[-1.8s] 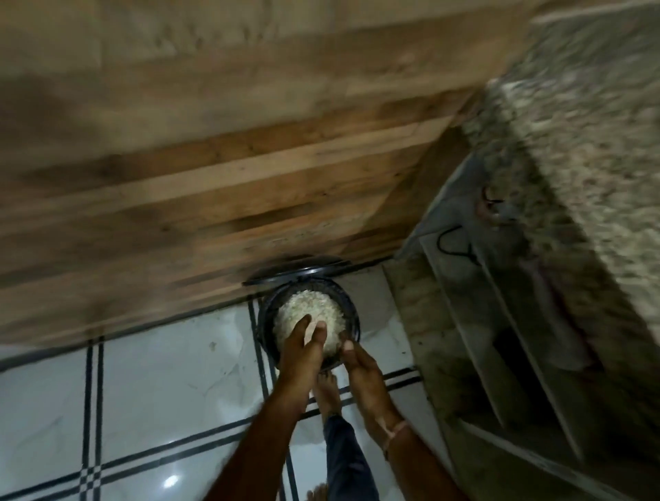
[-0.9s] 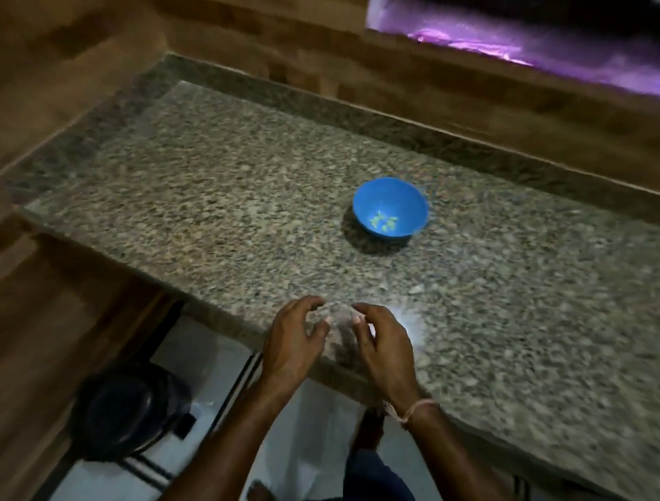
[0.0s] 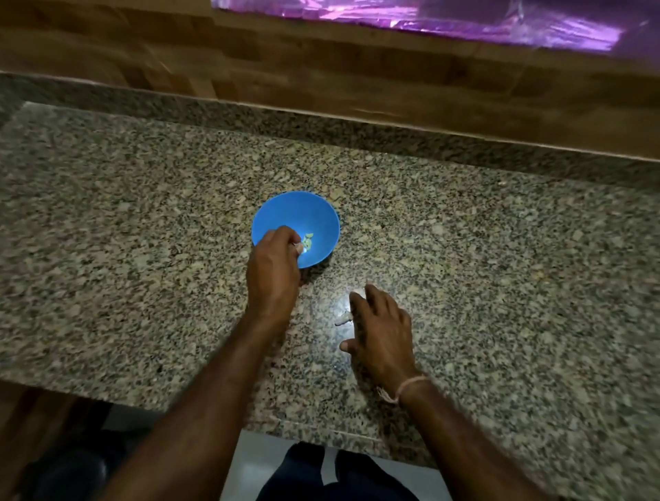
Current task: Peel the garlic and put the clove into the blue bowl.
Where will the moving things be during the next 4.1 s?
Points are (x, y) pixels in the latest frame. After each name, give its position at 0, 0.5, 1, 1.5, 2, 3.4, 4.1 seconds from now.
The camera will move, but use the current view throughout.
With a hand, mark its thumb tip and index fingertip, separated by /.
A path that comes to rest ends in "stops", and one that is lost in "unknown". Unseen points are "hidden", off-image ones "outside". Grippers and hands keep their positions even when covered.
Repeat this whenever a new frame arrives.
small garlic clove: hidden hidden (348, 313) (354, 313) (356, 319) (353, 335) (345, 339)
unpeeled garlic piece: (343, 319) (342, 320) (348, 312) (351, 312) (354, 317) (351, 334) (342, 338)
left hand: (294, 247)/(296, 244) (325, 291)/(325, 284) (343, 310)/(352, 316) (343, 306)/(353, 312) (349, 315)/(355, 310) (349, 337)/(350, 332) (342, 340)/(343, 341)
right hand: (340, 340)/(353, 288) (348, 323)/(340, 314) (347, 317)/(348, 304) (358, 319)/(360, 307) (362, 324)/(360, 314) (350, 342)/(357, 336) (340, 346)/(344, 347)

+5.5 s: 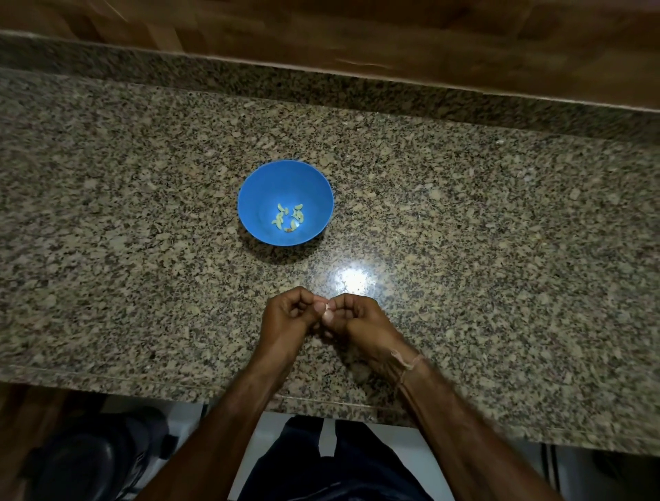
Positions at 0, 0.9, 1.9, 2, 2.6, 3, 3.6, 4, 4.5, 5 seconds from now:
small garlic clove: (327, 308) (319, 307) (346, 304) (352, 311) (359, 326) (356, 329) (350, 330) (354, 335) (356, 327) (354, 325)
unpeeled garlic piece: (325, 307) (317, 304) (324, 289) (324, 284) (329, 293) stops
left hand: (321, 307)/(323, 309) (315, 300)/(317, 305) (322, 282)/(320, 288) (324, 278)/(318, 280) (325, 296)/(310, 287) (339, 334)/(341, 329) (346, 324)/(353, 339) (344, 328)/(347, 347) (343, 326)/(345, 342) (348, 323)/(356, 347)
right hand: (322, 315)/(323, 313) (315, 304)/(320, 311) (349, 304)/(344, 306) (357, 310)/(351, 307) (363, 326)/(358, 328) (362, 331)/(362, 337) (357, 330)/(354, 329) (358, 328)/(362, 345) (354, 329)/(361, 346) (361, 319)/(366, 341)

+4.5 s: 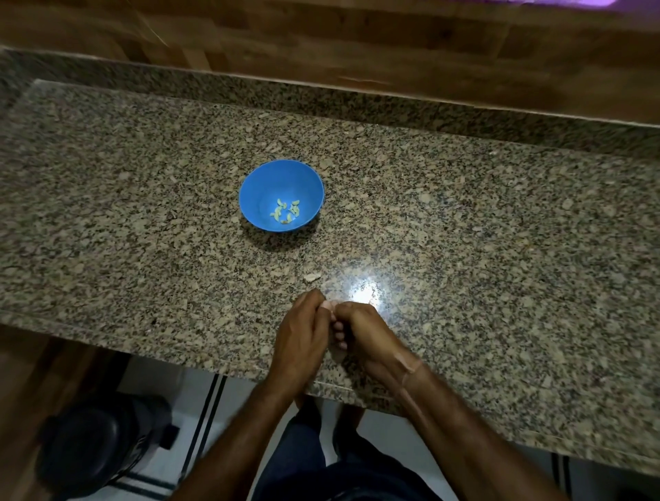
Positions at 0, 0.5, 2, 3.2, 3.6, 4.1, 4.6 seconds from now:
small garlic clove: (330, 306) (328, 304) (336, 310) (328, 301) (330, 302) (336, 298) (342, 293)
left hand: (318, 303)/(318, 318) (325, 303)/(327, 323) (317, 291)/(323, 311) (321, 301)/(324, 313) (320, 300)/(321, 309) (325, 298)/(329, 298) (331, 297)/(333, 314)
right hand: (329, 309)/(332, 323) (336, 300)/(337, 319) (341, 307)/(343, 311) (332, 298)/(334, 307) (333, 298)/(331, 309) (337, 294)/(336, 308) (337, 293)/(337, 302)

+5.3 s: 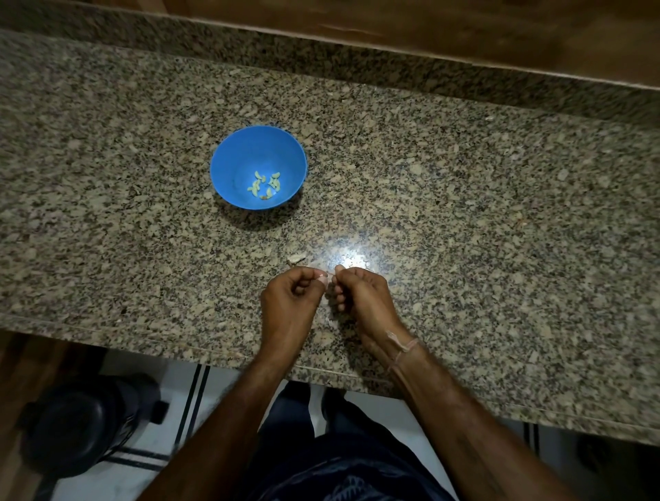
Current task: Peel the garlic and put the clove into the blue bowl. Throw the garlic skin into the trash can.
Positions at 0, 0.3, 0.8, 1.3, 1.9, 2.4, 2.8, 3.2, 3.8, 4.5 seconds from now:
small garlic clove: (336, 271) (338, 272) (334, 275) (327, 283) (329, 275) hidden hidden hidden hidden hidden
papery garlic skin: (325, 279) (313, 285) (327, 281) (245, 283) (277, 292) (302, 299) (291, 310) (158, 374) outside (23, 478)
left hand: (323, 278)/(324, 275) (315, 280)/(314, 275) (327, 280)/(327, 271) (251, 289)/(246, 273) (314, 309)/(313, 295) (289, 302)/(301, 304) (281, 309)/(292, 313) (155, 374)/(153, 377) outside (25, 474)/(25, 475)
right hand: (333, 271)/(333, 284) (336, 272)/(333, 287) (333, 272)/(332, 290) (336, 297)/(328, 279) (343, 318)/(342, 294) (325, 291)/(318, 283) (328, 309)/(321, 311) (179, 365)/(173, 379) outside (52, 443)/(46, 444)

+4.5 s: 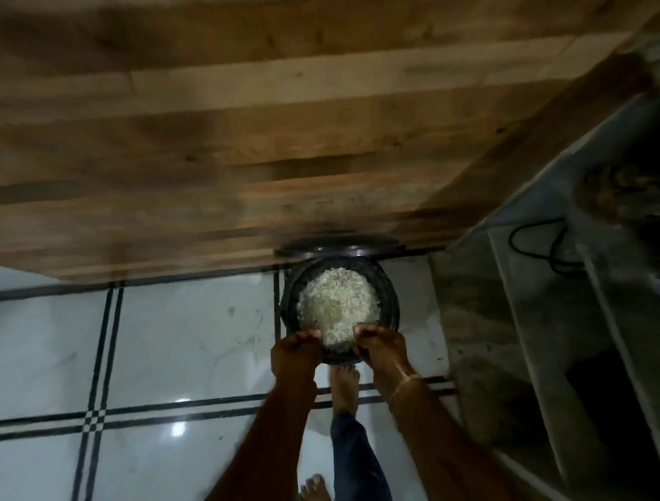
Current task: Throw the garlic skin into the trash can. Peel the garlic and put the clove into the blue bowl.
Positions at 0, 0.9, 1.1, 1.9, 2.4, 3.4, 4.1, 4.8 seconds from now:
left hand: (320, 334)/(320, 335) (352, 288)/(362, 290) (380, 296)/(401, 287) unknown

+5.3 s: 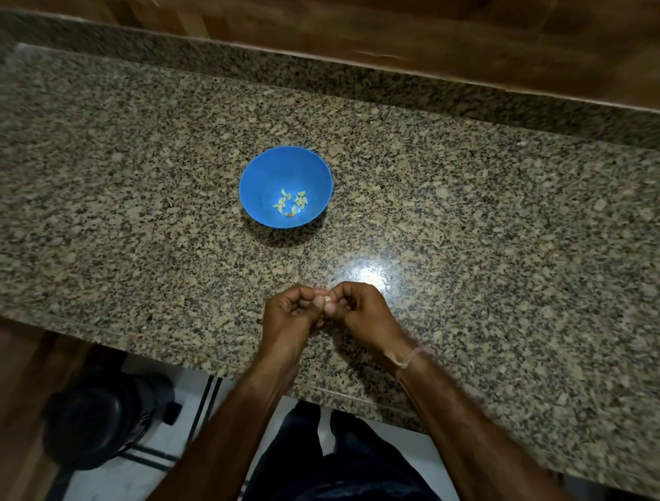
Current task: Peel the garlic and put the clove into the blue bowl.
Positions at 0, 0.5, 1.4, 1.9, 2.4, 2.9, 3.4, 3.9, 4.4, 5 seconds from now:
unpeeled garlic piece: (327, 300) (319, 292) (304, 269) stops
small garlic clove: (329, 300) (321, 292) (330, 316) (333, 312) (325, 310) (330, 310) (326, 310) (332, 306) stops
left hand: (323, 300)/(327, 297) (316, 292)/(320, 289) (305, 273)/(288, 263) (310, 311)/(304, 304) (323, 302)/(324, 311) (325, 304)/(326, 313) (323, 311)/(323, 328) (322, 301)/(321, 317) (329, 308)/(330, 320) (328, 304)/(335, 315)
right hand: (323, 305)/(326, 308) (321, 296)/(323, 300) (335, 315)/(330, 317) (342, 312)/(336, 319) (328, 317)/(327, 314) (333, 307)/(331, 327) (334, 307)/(339, 327) (334, 308)/(333, 322) (342, 302)/(345, 323) (340, 304)/(336, 323)

